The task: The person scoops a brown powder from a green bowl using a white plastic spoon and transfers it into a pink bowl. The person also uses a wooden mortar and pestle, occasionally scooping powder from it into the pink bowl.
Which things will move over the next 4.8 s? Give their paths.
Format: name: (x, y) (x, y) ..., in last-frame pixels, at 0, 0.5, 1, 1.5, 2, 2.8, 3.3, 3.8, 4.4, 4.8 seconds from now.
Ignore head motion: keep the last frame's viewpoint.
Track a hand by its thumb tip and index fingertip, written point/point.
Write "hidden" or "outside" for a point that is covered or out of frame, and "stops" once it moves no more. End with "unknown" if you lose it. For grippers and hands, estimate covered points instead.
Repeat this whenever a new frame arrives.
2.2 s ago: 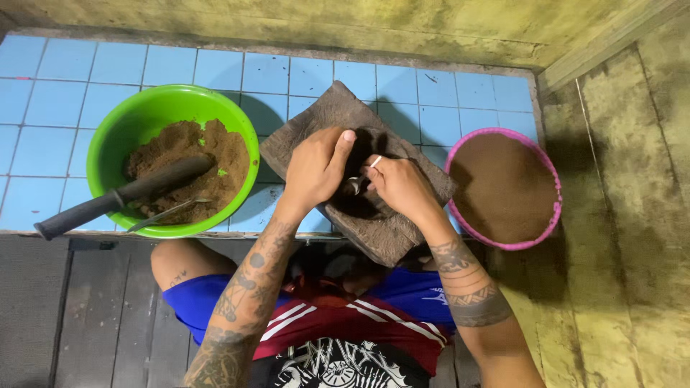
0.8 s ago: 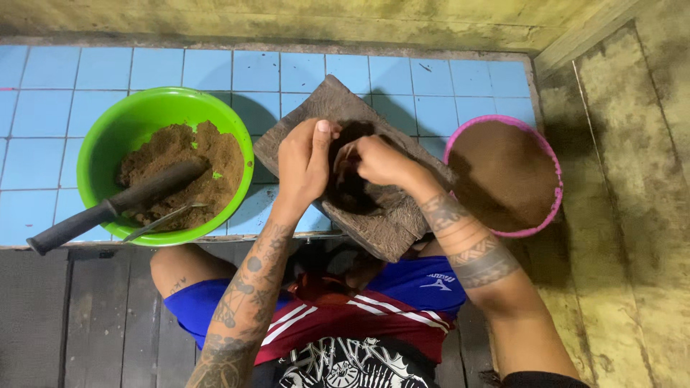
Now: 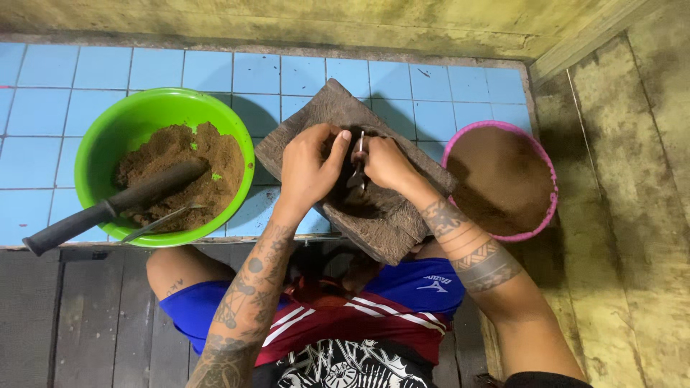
white plastic spoon: (360, 164) (371, 162) (422, 152) (536, 157) (573, 181) (547, 184) (563, 191) (405, 165) (357, 158) (358, 148)
left hand: (348, 135)/(343, 140) (328, 135)/(360, 110) (372, 108)/(373, 100) (529, 134)/(522, 137) (590, 127)/(566, 147) (599, 148)/(590, 154) (450, 155)/(445, 141) (361, 147)/(355, 142) (355, 139)/(350, 139) (340, 124)/(346, 135)
right hand: (357, 150)/(361, 161) (376, 145)/(369, 149) (439, 135)/(428, 137) (560, 146)/(544, 147) (595, 178)/(582, 174) (555, 184)/(553, 181) (576, 197)/(573, 190) (411, 158)/(405, 157) (361, 163)/(357, 164) (365, 153)/(351, 152)

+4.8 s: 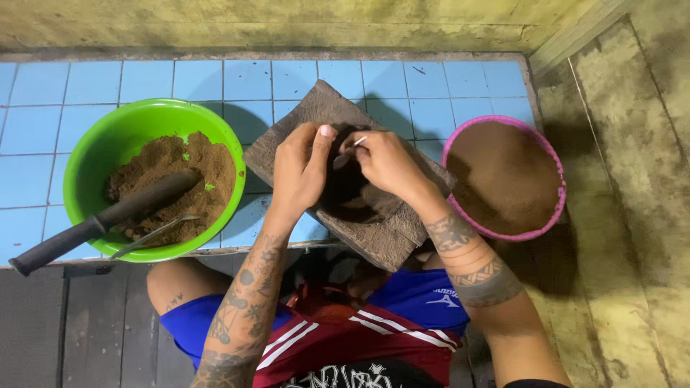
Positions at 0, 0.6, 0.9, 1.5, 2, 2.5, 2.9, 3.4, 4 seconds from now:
white plastic spoon: (350, 150) (364, 174) (356, 162) (357, 159) (370, 150) (379, 150) (394, 151) (447, 145) (574, 178)
left hand: (326, 126)/(334, 137) (327, 130)/(332, 142) (331, 130)/(334, 141) (325, 131)/(332, 140) (327, 124)/(342, 140) (341, 128)/(352, 149) (363, 122)/(375, 142) (439, 112)/(441, 141) (597, 121)/(568, 147)
right hand: (358, 155)/(343, 155) (361, 169)/(370, 176) (349, 161)/(353, 163) (356, 148)/(353, 154) (370, 142)/(362, 148) (388, 137)/(376, 141) (406, 137)/(394, 140) (459, 133)/(445, 136) (588, 172)/(572, 170)

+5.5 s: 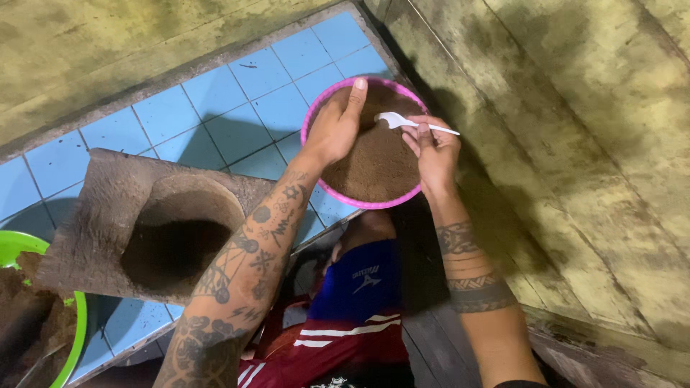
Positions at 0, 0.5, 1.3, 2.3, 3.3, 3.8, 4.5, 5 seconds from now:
white plastic spoon: (415, 124) (418, 124) (401, 138) (404, 136) (419, 137) (347, 124) (181, 200) (185, 212)
left hand: (362, 75)/(360, 89) (361, 78)/(359, 94) (362, 78)/(358, 96) (353, 76)/(349, 89) (346, 60)/(347, 76) (171, 117)/(210, 112) (73, 223)/(104, 206) (70, 230)/(88, 211)
right hand: (421, 124)/(413, 118) (425, 126)/(419, 116) (406, 138)/(405, 131) (411, 136)/(409, 130) (428, 136)/(423, 130) (363, 121)/(353, 115) (178, 201)/(173, 202) (187, 214)/(192, 217)

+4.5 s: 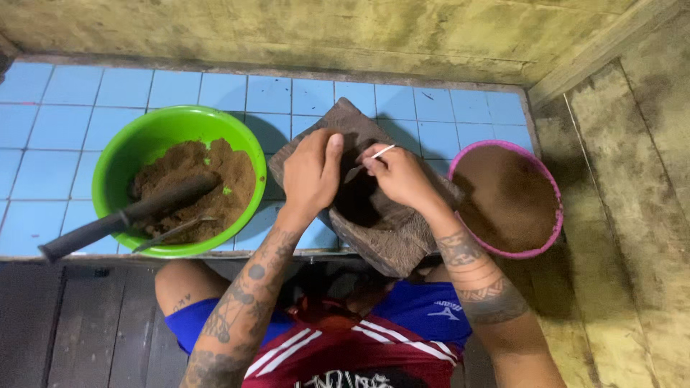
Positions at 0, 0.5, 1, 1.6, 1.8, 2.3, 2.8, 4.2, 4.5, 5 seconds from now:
white plastic spoon: (368, 162) (356, 172) (362, 178) (367, 185) (368, 185) (367, 186) (365, 180) (377, 167) (415, 163) (556, 170)
left hand: (337, 136)/(339, 136) (334, 139)/(334, 134) (332, 135)/(334, 133) (335, 136)/(333, 133) (335, 136)/(333, 134) (335, 138)/(333, 136) (334, 139)/(332, 138) (344, 143)/(360, 146) (382, 133)/(397, 144) (516, 110)/(517, 141)
right hand: (366, 161)/(361, 160) (358, 174)/(355, 179) (362, 178)/(354, 179) (368, 186)/(374, 189) (364, 190)/(373, 195) (366, 191)/(370, 199) (358, 182)/(365, 189) (377, 157)/(370, 162) (422, 150)/(411, 155) (566, 162)/(558, 164)

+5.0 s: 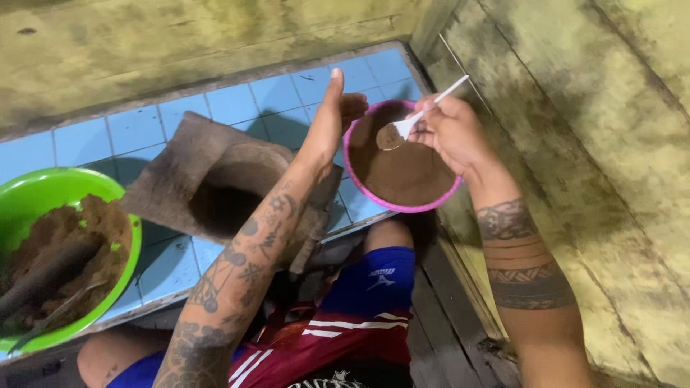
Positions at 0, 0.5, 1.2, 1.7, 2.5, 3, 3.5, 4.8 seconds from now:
white plastic spoon: (418, 115) (454, 132) (449, 139) (450, 139) (453, 136) (436, 148) stops
left hand: (334, 73)/(369, 99) (392, 78)/(394, 104) (394, 70)/(395, 98) (389, 76)/(395, 100) (385, 78)/(395, 107) (385, 78)/(396, 108) (385, 78)/(394, 107) (392, 81)/(388, 104)
right hand: (424, 104)/(418, 109) (463, 125)/(454, 125) (456, 136)/(449, 132) (453, 137)/(447, 136) (457, 137)/(452, 133) (440, 147)/(437, 143) (436, 146)/(432, 144) (441, 151)/(439, 145)

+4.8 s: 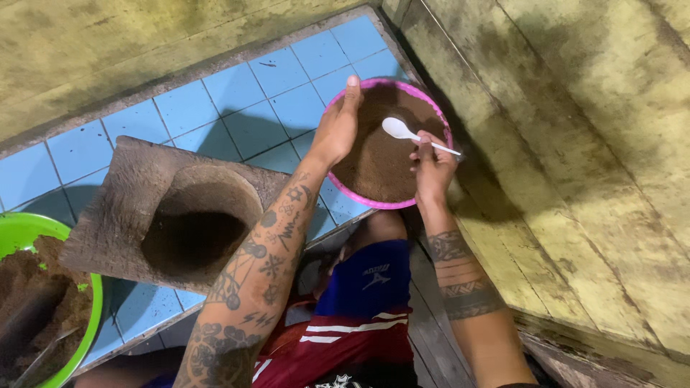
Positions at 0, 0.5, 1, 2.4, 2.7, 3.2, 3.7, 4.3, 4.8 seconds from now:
white plastic spoon: (419, 139) (431, 139) (425, 122) (224, 216) (222, 214) (215, 204) (214, 212) (222, 199) (232, 195)
left hand: (356, 76)/(359, 96) (352, 69)/(365, 85) (322, 82)/(338, 90) (81, 193)/(142, 180) (81, 194)/(141, 182) (82, 192)/(141, 182) (79, 195)/(139, 184) (83, 196)/(142, 185) (80, 191)/(137, 182)
right hand: (425, 139)/(423, 132) (438, 138)/(432, 132) (434, 120)/(429, 112) (226, 220)/(234, 217) (228, 219)/(237, 217) (222, 228)/(226, 218) (219, 224)/(228, 208) (226, 237)/(232, 221) (237, 206)/(235, 198)

